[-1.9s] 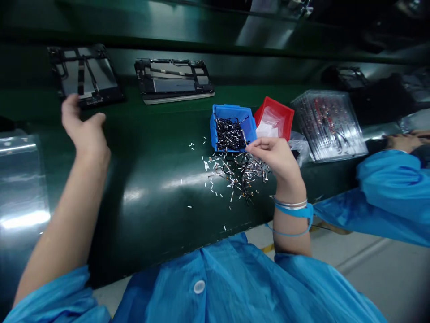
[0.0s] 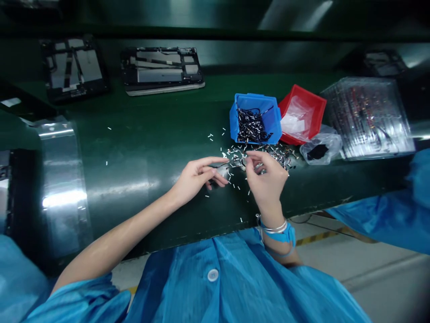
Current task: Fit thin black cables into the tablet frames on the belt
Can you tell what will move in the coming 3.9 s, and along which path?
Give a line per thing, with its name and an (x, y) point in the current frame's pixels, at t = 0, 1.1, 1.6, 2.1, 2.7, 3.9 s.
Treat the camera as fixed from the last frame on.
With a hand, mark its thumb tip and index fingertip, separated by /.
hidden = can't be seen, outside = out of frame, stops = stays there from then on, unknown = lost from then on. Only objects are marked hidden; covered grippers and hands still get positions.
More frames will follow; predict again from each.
black tablet frame: (163, 70) (161, 70) (172, 117) (118, 59) stops
thin black cable: (233, 162) (229, 175) (229, 180) (178, 182) (168, 166) (170, 163)
left hand: (220, 171)/(230, 161) (120, 57)/(123, 67) (161, 136)/(166, 139) (188, 257)/(200, 256) (152, 194)/(164, 174) (153, 188)/(169, 172)
right hand: (247, 159)/(242, 155) (230, 174)/(230, 177) (231, 178)/(233, 179) (176, 186)/(175, 174) (172, 162)/(165, 156) (180, 163)/(171, 159)

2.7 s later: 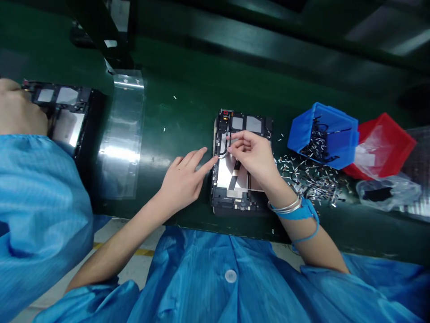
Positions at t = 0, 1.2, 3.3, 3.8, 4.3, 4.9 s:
thin black cable: hidden hidden (339, 203) (334, 188) (321, 206) (295, 182)
right hand: (229, 149)/(225, 140) (238, 153)/(228, 146) (341, 204)/(337, 205) (346, 190)/(343, 190) (324, 203)/(316, 207) (361, 204)/(350, 199)

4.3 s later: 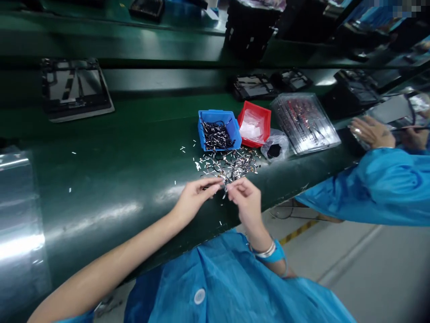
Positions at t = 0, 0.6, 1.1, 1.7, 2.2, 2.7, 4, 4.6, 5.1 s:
thin black cable: (225, 187) (203, 179) (206, 180) (204, 178) (205, 181) (204, 183) (210, 172) (200, 176) (197, 176)
left hand: (219, 186)/(221, 182) (210, 180)/(208, 185) (211, 183)/(209, 189) (209, 184)/(210, 190) (206, 183)/(205, 189) (204, 183)/(204, 190) (207, 176)/(210, 176) (202, 179)/(209, 176) (193, 171)/(196, 153)
right hand: (227, 183)/(228, 188) (262, 166)/(258, 166) (261, 170)/(257, 170) (258, 169)/(256, 171) (208, 181)/(206, 184) (207, 183)/(201, 184) (204, 179)/(205, 184) (204, 175)/(198, 175) unknown

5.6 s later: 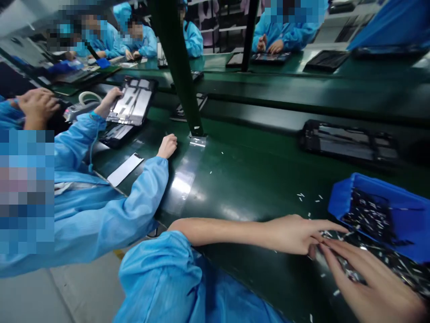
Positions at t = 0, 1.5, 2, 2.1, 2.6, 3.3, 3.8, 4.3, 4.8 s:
black tablet frame: (349, 144) (318, 134) (328, 129) (336, 131) (302, 153) (275, 232) stops
thin black cable: (321, 239) (376, 244) (372, 249) (371, 248) (394, 253) (265, 222) (254, 211) stops
left hand: (308, 242)/(346, 231) (291, 149)/(287, 125) (309, 133)/(311, 132) (315, 131)/(324, 133) (290, 160)/(290, 159) (247, 286)/(255, 294) (233, 225)/(245, 217) (233, 224)/(245, 216) (234, 224)/(249, 218)
right hand: (323, 247)/(322, 247) (390, 249)/(376, 244) (389, 253)/(369, 248) (388, 251)/(369, 248) (406, 254)/(389, 248) (263, 216)/(270, 213) (257, 205)/(260, 202) stops

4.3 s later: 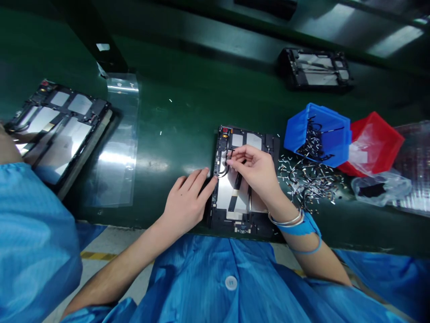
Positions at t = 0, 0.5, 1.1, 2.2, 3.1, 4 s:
thin black cable: (225, 168) (225, 167) (225, 167) (226, 167) (227, 166) (225, 158)
left hand: (204, 191)/(215, 178) (205, 191)/(220, 178) (203, 190)/(221, 179) (201, 190)/(215, 179) (224, 199)/(223, 175) (226, 197)/(226, 181)
right hand: (227, 161)/(229, 157) (228, 163)/(227, 157) (231, 162)/(226, 153) (244, 161)/(228, 157) (234, 155)/(230, 153) (226, 149)/(227, 153)

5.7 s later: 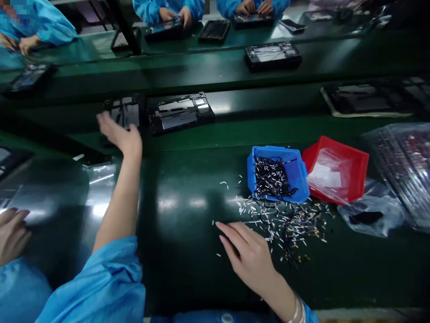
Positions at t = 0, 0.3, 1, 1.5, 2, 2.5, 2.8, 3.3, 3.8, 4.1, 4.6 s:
black tablet frame: (124, 117) (98, 118) stops
black tablet frame: (180, 112) (181, 141) (184, 226) (213, 245) stops
thin black cable: hidden hidden hidden (266, 219) (232, 254) (220, 243) (226, 233) (223, 254) (222, 254) (225, 250) (225, 249)
right hand: (226, 234)/(215, 225) (225, 233)/(217, 227) (271, 231)/(258, 225) (271, 221)/(268, 223) (239, 261)/(232, 256) (230, 256)/(222, 254) (251, 240)/(240, 234) (229, 260)/(219, 256) (228, 260)/(220, 257) (234, 252)/(225, 249) (232, 261)/(219, 263)

